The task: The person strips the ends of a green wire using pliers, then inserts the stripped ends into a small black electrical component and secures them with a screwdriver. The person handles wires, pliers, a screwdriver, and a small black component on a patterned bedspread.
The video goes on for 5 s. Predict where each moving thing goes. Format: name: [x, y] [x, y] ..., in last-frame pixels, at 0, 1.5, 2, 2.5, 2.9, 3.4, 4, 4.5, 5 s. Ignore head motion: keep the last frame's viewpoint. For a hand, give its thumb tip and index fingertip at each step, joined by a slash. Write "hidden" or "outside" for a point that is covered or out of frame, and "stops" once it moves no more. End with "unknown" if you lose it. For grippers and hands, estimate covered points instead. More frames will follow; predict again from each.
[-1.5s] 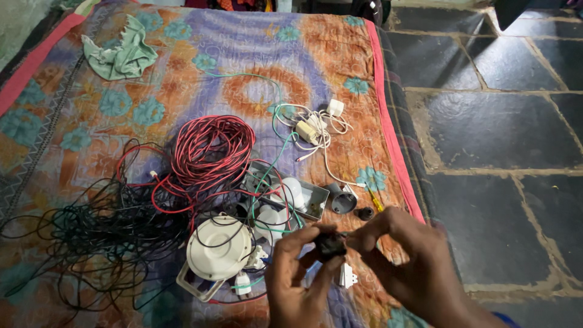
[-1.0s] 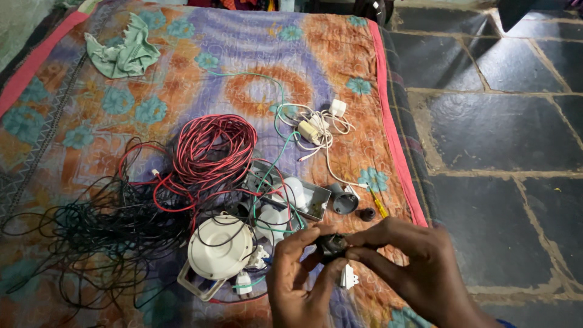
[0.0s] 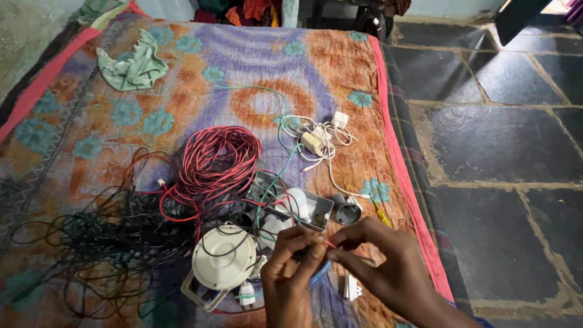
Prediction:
small black electrical component: [302, 252] [293, 242] [285, 245] [286, 246] [282, 243] [291, 246] [294, 233] [300, 237] [305, 238]
short green and red wire piece: [330, 244] [314, 231] [313, 243] [322, 248] [314, 239] [324, 245] [318, 252] [320, 255] [326, 252]
left hand: [318, 249]/[318, 243] [305, 238]/[307, 232] [305, 231]/[304, 234] [304, 235]/[306, 234] [301, 230]/[304, 231] [308, 237]/[313, 235] [304, 242]/[297, 215] [308, 247]/[302, 218] [315, 250]/[311, 222]
right hand: [333, 258]/[338, 242] [316, 241]/[319, 243] [323, 244]/[320, 234] [320, 238]/[321, 236] [322, 236]/[321, 229] [326, 232]/[316, 238] [323, 244]/[328, 239] [324, 245]/[328, 242] [329, 245]/[331, 240]

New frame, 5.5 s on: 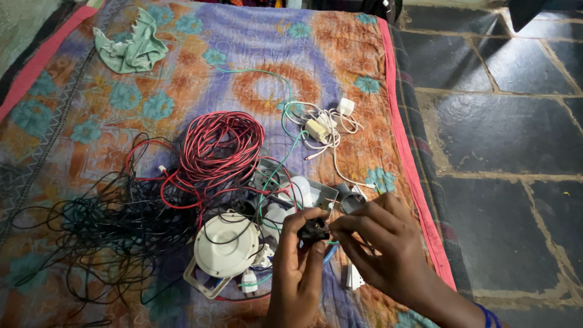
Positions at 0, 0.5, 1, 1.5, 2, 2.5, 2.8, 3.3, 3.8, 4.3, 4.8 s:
small black electrical component: [313, 231] [320, 234] [317, 231] [317, 234] [324, 239] [326, 244] [327, 244] [337, 241] [340, 245] stops
short green and red wire piece: [332, 242] [353, 253] [376, 263] [344, 260] [349, 235] [344, 242] [349, 240] [351, 247] [379, 250] [383, 253] [357, 251]
left hand: [322, 242]/[318, 212] [325, 249]/[331, 213] [319, 242]/[316, 212] [320, 243]/[317, 221] [331, 251]/[319, 239] [336, 258]/[319, 234] [339, 255]/[328, 234] [328, 251]/[328, 244] [331, 254]/[329, 249] [332, 255]/[332, 250] [341, 263]/[329, 243]
right hand: [338, 234]/[339, 223] [339, 244]/[340, 232] [341, 248]/[331, 234] [342, 239]/[334, 216] [357, 238]/[349, 218] [348, 241]/[348, 226] [356, 238]/[355, 219] [360, 235]/[363, 217] [358, 243]/[353, 227] stops

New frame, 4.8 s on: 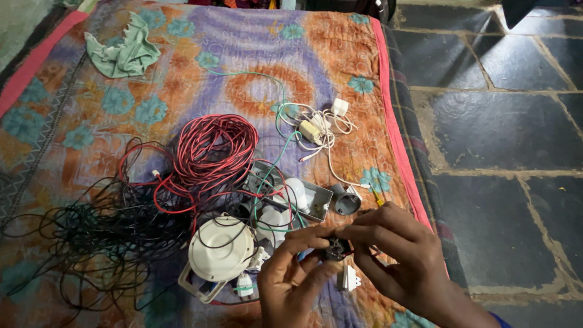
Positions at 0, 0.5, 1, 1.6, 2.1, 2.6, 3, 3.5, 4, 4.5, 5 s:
small black electrical component: [336, 248] [335, 253] [332, 251] [334, 252] [333, 244] [334, 239] [341, 241] [349, 236] [373, 232] [376, 238] [380, 242]
short green and red wire piece: [352, 252] [352, 256] [350, 256] [352, 257] [350, 253] [345, 240] [355, 243] [369, 249] [388, 244] [390, 247] hidden
left hand: [335, 264]/[324, 244] [334, 267]/[324, 245] [333, 267]/[323, 242] [330, 267]/[326, 241] [327, 259]/[320, 233] [328, 250]/[327, 228] [344, 260]/[334, 230] [352, 245]/[346, 222] [378, 241]/[373, 219] [381, 250]/[372, 228] [387, 253]/[375, 229]
right hand: [356, 246]/[345, 229] [357, 253]/[342, 234] [356, 249]/[351, 232] [354, 251]/[347, 239] [360, 252]/[356, 237] [361, 241]/[355, 230] [367, 244]/[359, 230] [414, 213]/[411, 204] [391, 235]/[387, 227] [403, 232]/[401, 228] [398, 247]/[393, 238]

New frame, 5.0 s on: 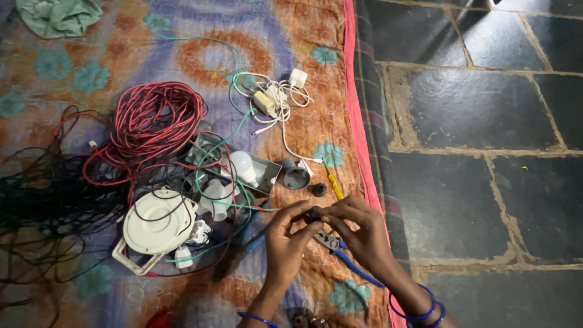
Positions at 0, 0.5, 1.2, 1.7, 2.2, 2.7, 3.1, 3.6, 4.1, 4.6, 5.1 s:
small black electrical component: [313, 215] [312, 215] [313, 216] [314, 212] [320, 214] [319, 214] [318, 214] [304, 209] [282, 210] [270, 201] [264, 201]
short green and red wire piece: hidden hidden hidden hidden hidden hidden hidden [319, 216] [300, 220] [287, 208] hidden
left hand: [319, 225]/[310, 202] [319, 224]/[311, 203] [314, 226]/[312, 202] [317, 221]/[311, 200] [320, 226]/[319, 202] [320, 224]/[317, 203] [320, 223]/[318, 202] [307, 218]/[300, 197] [284, 222]/[279, 198] [271, 211]/[265, 189] [269, 212]/[260, 189]
right hand: [327, 219]/[323, 210] [328, 218]/[322, 209] [325, 220]/[326, 213] [323, 219]/[335, 214] [335, 218]/[336, 212] [338, 214]/[343, 210] [330, 222]/[333, 214] [347, 190]/[353, 192] [338, 209]/[336, 204] [298, 199]/[295, 194] [277, 203]/[272, 192]

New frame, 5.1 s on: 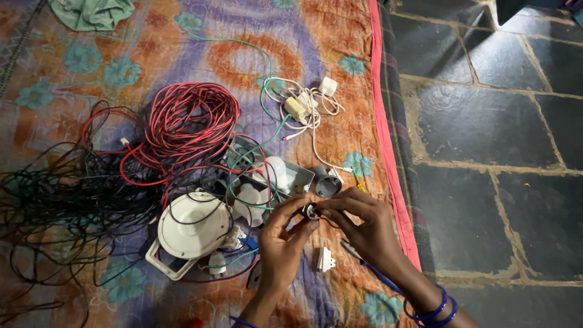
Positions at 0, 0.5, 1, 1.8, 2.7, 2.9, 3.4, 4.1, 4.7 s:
small black electrical component: [311, 211] [310, 213] [308, 213] [309, 213] [309, 212] [310, 212] [282, 195] [295, 201] [296, 202]
short green and red wire piece: hidden hidden hidden hidden hidden hidden [309, 202] [319, 210] [322, 213]
yellow screwdriver: [359, 184] [359, 184] [359, 184] [359, 184] [359, 184] [359, 184] [359, 184] [367, 181] [339, 206]
left hand: [315, 222]/[308, 199] [313, 223]/[308, 200] [314, 225]/[307, 198] [311, 225]/[308, 198] [312, 223]/[305, 196] [312, 221]/[306, 197] [290, 206]/[276, 182] [298, 213]/[287, 190] [299, 214]/[292, 193]
right hand: [326, 214]/[322, 203] [327, 216]/[323, 205] [326, 215]/[322, 203] [324, 215]/[324, 208] [329, 216]/[326, 203] [326, 213]/[327, 206] [383, 168]/[387, 169] [385, 186]/[377, 177] [347, 214]/[348, 202]

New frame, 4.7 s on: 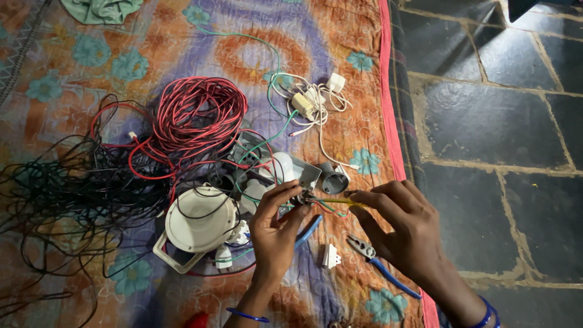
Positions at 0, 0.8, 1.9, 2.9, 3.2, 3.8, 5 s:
right hand: [354, 210]/[355, 197] [352, 210]/[353, 202] [344, 220]/[352, 204] [347, 215]/[351, 201] [345, 216]/[350, 203] [346, 221]/[349, 204] [352, 214]/[352, 200]

